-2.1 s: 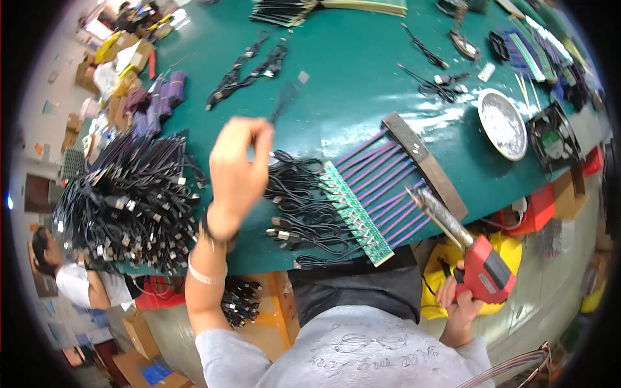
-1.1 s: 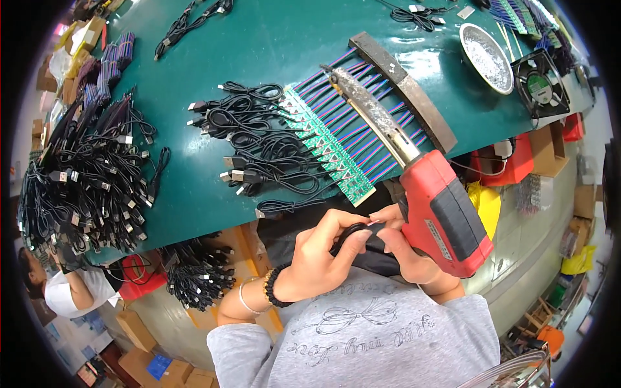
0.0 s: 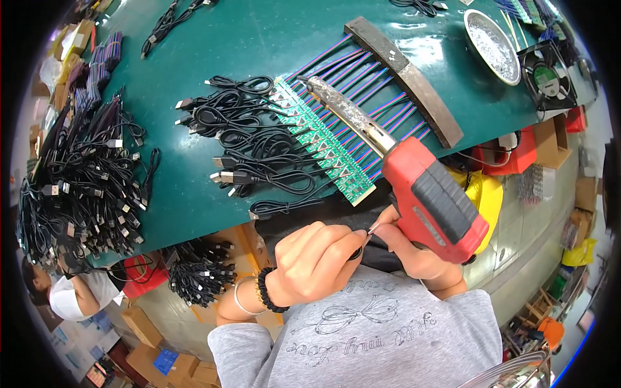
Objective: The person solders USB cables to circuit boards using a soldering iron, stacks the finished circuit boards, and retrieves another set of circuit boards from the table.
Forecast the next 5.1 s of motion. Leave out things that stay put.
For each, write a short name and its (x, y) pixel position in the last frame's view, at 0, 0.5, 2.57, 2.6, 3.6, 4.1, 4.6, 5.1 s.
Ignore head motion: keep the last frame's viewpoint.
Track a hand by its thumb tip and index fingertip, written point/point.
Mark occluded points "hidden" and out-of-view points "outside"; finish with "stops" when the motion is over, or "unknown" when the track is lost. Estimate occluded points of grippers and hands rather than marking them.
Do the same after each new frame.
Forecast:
red soldering gun: (419, 184) (486, 242) (475, 254) (476, 255) (476, 261) (473, 235) (476, 204) (466, 148)
coiled black USB cable: (357, 248) (338, 197) (337, 196) (337, 197) (341, 199) (290, 208) stops
coiled black USB cable: outside outside outside outside outside outside outside (350, 204)
left hand: (352, 242)/(360, 231) (338, 193)/(335, 187) (341, 192)/(338, 189) (342, 192)/(338, 189) (344, 189)/(338, 190) (345, 205)/(338, 194) (239, 2)/(222, 3) (302, 207)/(298, 199)
right hand: (374, 234)/(374, 219) (487, 306)/(457, 235) (456, 288)/(451, 281) (455, 288)/(451, 282) (457, 287)/(452, 285) (465, 274)/(447, 257) (480, 247)/(453, 200) (408, 187)/(416, 161)

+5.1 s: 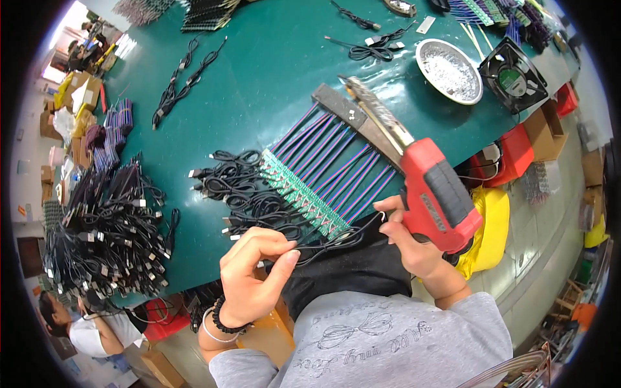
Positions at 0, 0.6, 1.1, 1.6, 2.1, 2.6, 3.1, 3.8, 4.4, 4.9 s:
red soldering gun: (430, 179) (417, 223) (425, 205) (397, 215) (403, 224) (472, 267) (469, 276) (469, 268) (466, 263) (468, 273)
coiled black USB cable: (325, 245) (345, 276) (341, 275) (347, 267) (344, 266) (319, 238) (318, 231) (317, 233) (323, 235) hidden
left hand: (293, 251)/(289, 245) (372, 274)/(359, 251) (356, 277)/(346, 277) (355, 272)/(349, 271) (345, 272)/(344, 267) (325, 240)/(324, 239) (325, 236)/(324, 236) (325, 237)/(324, 234) (322, 233)/(326, 231) (319, 231)/(325, 233)
right hand: (383, 224)/(386, 201) (371, 267)/(364, 258) (379, 252)/(384, 214) (366, 268)/(363, 257) (372, 267)/(369, 259) (480, 320)/(446, 277) (453, 306)/(447, 302) (454, 295)/(450, 292) (473, 301)/(440, 261) (478, 311)/(445, 276)

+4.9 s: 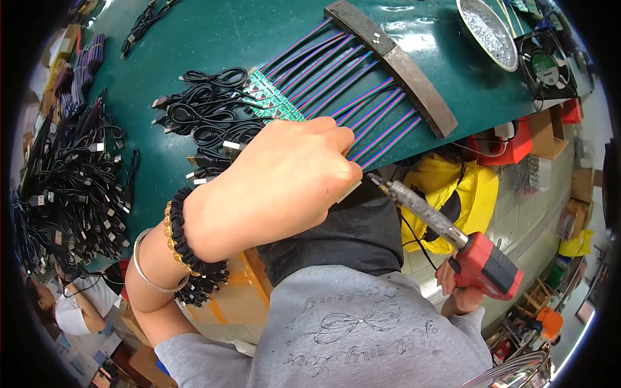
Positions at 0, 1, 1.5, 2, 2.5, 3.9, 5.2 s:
red soldering gun: (475, 254) (460, 261) (503, 231) (438, 116) (476, 108) hidden (560, 163)
green circuit board strip with wires: (291, 116) (291, 116) (291, 116) (306, 136) (219, 324) hidden hidden
left hand: (314, 181)/(323, 184) (313, 185)/(321, 185) (318, 197)/(320, 177) (273, 100)/(256, 70) (167, 305)/(156, 298) (142, 274)/(137, 264) outside
right hand: (483, 299)/(447, 251) (452, 272)/(445, 278) (466, 256)/(468, 210) (427, 129)/(458, 111) (433, 117)/(452, 99) (570, 122)/(567, 125) (540, 175)/(543, 152)

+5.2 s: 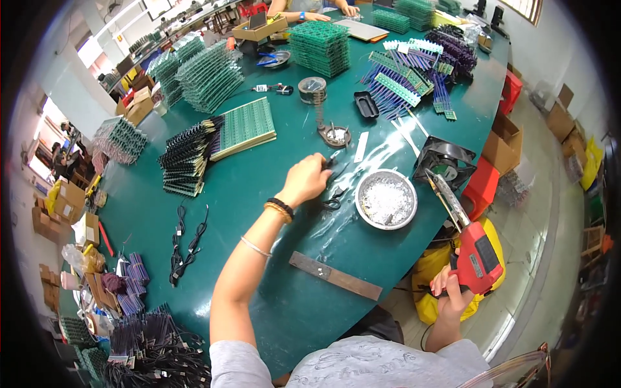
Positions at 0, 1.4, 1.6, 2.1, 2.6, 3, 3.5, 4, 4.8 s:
red soldering gun: (474, 247) (430, 240) (419, 243) (422, 245) (421, 237) (432, 236) (456, 276) (453, 296) (430, 264)
stack of wired circuit boards: (194, 139) (194, 139) (194, 139) (208, 127) (210, 130) (198, 114) (268, 244) (320, 289) (319, 294)
small bunch of black USB cables: (332, 184) (301, 119) stops
left hand: (328, 173)/(320, 164) (217, 162)/(203, 150) (208, 146)/(185, 129) (208, 140)/(200, 124) (216, 140)/(204, 122) (198, 123)/(191, 114) (262, 263)/(258, 240) (337, 337)/(338, 304) (263, 302)/(251, 284)
right hand: (452, 275)/(459, 248) (443, 276)/(425, 253) (422, 296)/(422, 255) (428, 288)/(423, 256) (432, 276)/(417, 251) (441, 280)/(429, 251) (462, 325)/(443, 281) (457, 339)/(440, 293) (417, 312)/(427, 268)

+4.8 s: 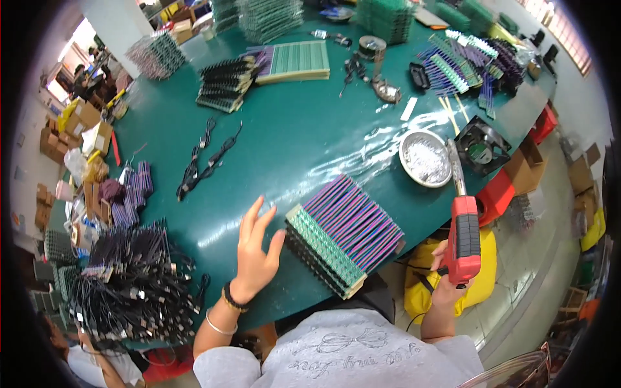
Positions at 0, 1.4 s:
red soldering gun: (464, 228) (359, 118)
left hand: (280, 233)/(273, 208) (244, 135)/(238, 126)
right hand: (443, 274)/(457, 234) (358, 140)/(378, 123)

